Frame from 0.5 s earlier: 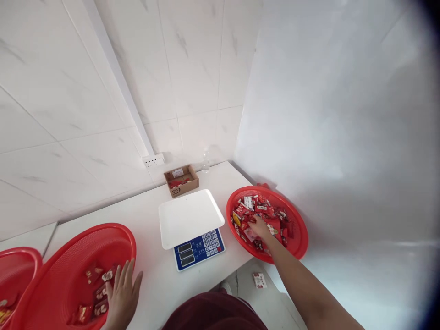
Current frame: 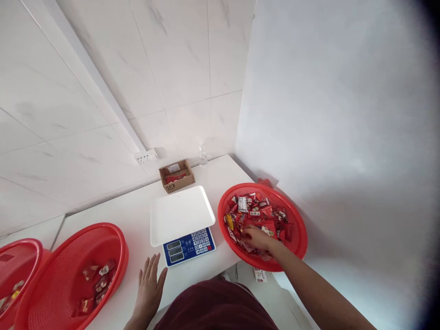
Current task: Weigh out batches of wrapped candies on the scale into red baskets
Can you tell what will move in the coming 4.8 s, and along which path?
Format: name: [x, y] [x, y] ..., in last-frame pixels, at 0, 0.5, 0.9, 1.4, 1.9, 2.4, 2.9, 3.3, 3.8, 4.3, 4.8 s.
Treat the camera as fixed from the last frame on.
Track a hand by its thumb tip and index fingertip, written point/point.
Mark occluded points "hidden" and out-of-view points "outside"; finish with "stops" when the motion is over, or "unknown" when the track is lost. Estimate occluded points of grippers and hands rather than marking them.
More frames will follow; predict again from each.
handful of red wrapped candies: hidden hidden hidden hidden hidden hidden [266, 224] [192, 250] [176, 241] [168, 223] [171, 222]
left hand: [161, 269]/[159, 256] [173, 267]/[170, 254] [176, 268]/[174, 254] [172, 273]/[171, 259] [164, 272]/[165, 258] [165, 268]/[166, 255] [167, 266]/[169, 252] [173, 240]/[186, 238] [165, 232]/[172, 232] [154, 222]/[163, 222] [149, 254]/[152, 254]
right hand: [244, 240]/[240, 238] [253, 224]/[252, 213] [262, 222]/[265, 211] [255, 218]/[252, 216] [250, 226]/[249, 223] [244, 228]/[247, 228] [260, 214]/[261, 213] [188, 245]/[187, 241] [173, 234]/[178, 231] [188, 218]/[191, 218] [189, 217]/[193, 213]

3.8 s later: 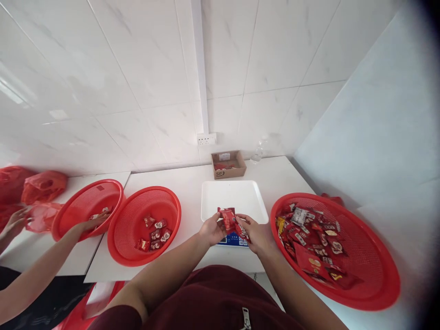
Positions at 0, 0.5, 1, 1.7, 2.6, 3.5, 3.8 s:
handful of red wrapped candies: [230, 223] [221, 205] [223, 204] [223, 205] [226, 210] [226, 206] [226, 206]
left hand: [220, 212]/[227, 214] [210, 199]/[216, 202] [206, 225]/[208, 226] [193, 237]/[193, 236] [164, 210]/[198, 206] [196, 212]/[206, 219] [206, 219]/[207, 209]
right hand: [235, 216]/[235, 215] [244, 206]/[246, 207] [244, 206]/[247, 203] [222, 213]/[219, 210] [226, 208]/[225, 212] [282, 236]/[291, 227] [283, 240]/[286, 227]

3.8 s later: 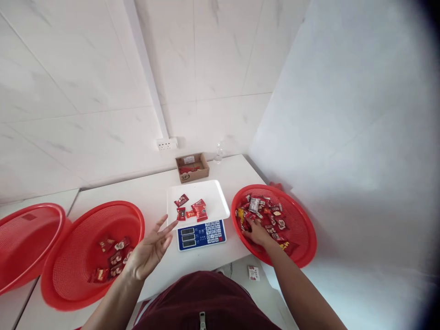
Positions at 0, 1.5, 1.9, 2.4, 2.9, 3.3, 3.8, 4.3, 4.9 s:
left hand: [165, 229]/[166, 217] [213, 265]/[214, 239] [215, 267]/[216, 238] [210, 269]/[212, 242] [213, 270]/[216, 242] [211, 269]/[214, 241] [219, 263]/[221, 237] [215, 262]/[218, 235] [219, 264]/[220, 237]
right hand: [243, 230]/[245, 218] [274, 216]/[269, 215] [241, 226]/[237, 214] [273, 217]/[268, 212] [254, 220]/[246, 212] [269, 210]/[267, 205] [277, 212]/[279, 204] [255, 221]/[251, 210] unknown

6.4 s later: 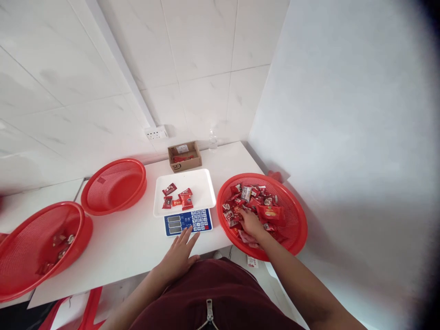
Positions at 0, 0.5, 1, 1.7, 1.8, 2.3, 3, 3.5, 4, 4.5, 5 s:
red plastic basket: [114, 186] [114, 186] [114, 186] [114, 186] [114, 186] [114, 186] [114, 186] [110, 188] [114, 199] [113, 205] [113, 195]
handful of red wrapped candies: [178, 198] [178, 198] [178, 198] [178, 198] [178, 198] [178, 198] [178, 198] [178, 198] [174, 198] [178, 197] [165, 191]
handful of red wrapped candies: hidden [262, 217] [215, 240] [212, 242] [207, 244] [176, 248] [207, 233] [235, 212] hidden hidden hidden
left hand: [194, 256]/[199, 234] [194, 256]/[198, 233] [208, 229]/[210, 230] [183, 213]/[185, 212] [184, 222]/[193, 225] [173, 241]/[180, 246] [159, 240]/[168, 233] [121, 216]/[117, 204] [128, 232]/[129, 217] [125, 245]/[129, 228] [126, 244]/[132, 227]

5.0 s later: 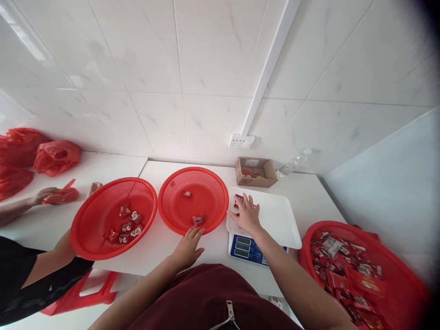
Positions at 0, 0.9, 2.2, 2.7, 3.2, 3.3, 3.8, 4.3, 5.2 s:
handful of red wrapped candies: [239, 203] [248, 200] [206, 191] stops
handful of red wrapped candies: hidden hidden hidden hidden hidden hidden [327, 258] [365, 286] [283, 286]
large red candy packet: hidden hidden hidden hidden hidden hidden hidden [370, 282] [284, 274]
left hand: [202, 249]/[204, 230] [202, 248]/[205, 229] [193, 212]/[191, 205] [223, 237]/[220, 222] [242, 249]/[238, 231] [248, 252]/[245, 234] [266, 270]/[262, 250] [357, 293]/[325, 265] [286, 270]/[279, 265]
right hand: [228, 208]/[234, 195] [247, 199]/[246, 198] [334, 256]/[326, 251] [314, 276]/[319, 261] [335, 265]/[329, 248] [319, 267]/[313, 244] [326, 260]/[316, 247] [371, 285]/[354, 267] [295, 275]/[276, 256]

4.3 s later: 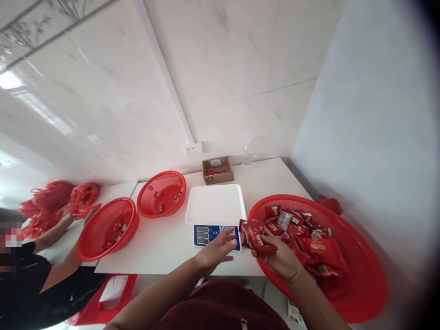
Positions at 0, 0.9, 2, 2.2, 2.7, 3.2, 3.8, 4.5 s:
handful of red wrapped candies: [256, 238] [197, 250] [174, 221] [176, 220] [172, 219] [171, 221] [178, 228] [205, 209]
large red candy packet: [253, 233] [193, 240] [196, 204] stops
left hand: [236, 242]/[235, 230] [193, 236]/[200, 237] [175, 216]/[178, 217] [176, 215]/[179, 216] [174, 215]/[177, 217] [172, 217]/[177, 222] [176, 223]/[177, 230] [169, 227]/[174, 232]
right hand: [257, 235]/[253, 227] [199, 239]/[202, 232] [178, 220]/[185, 216] [181, 220]/[185, 221] [186, 216]/[192, 215] [191, 215]/[201, 207] [176, 227]/[182, 233] [205, 219]/[204, 210]

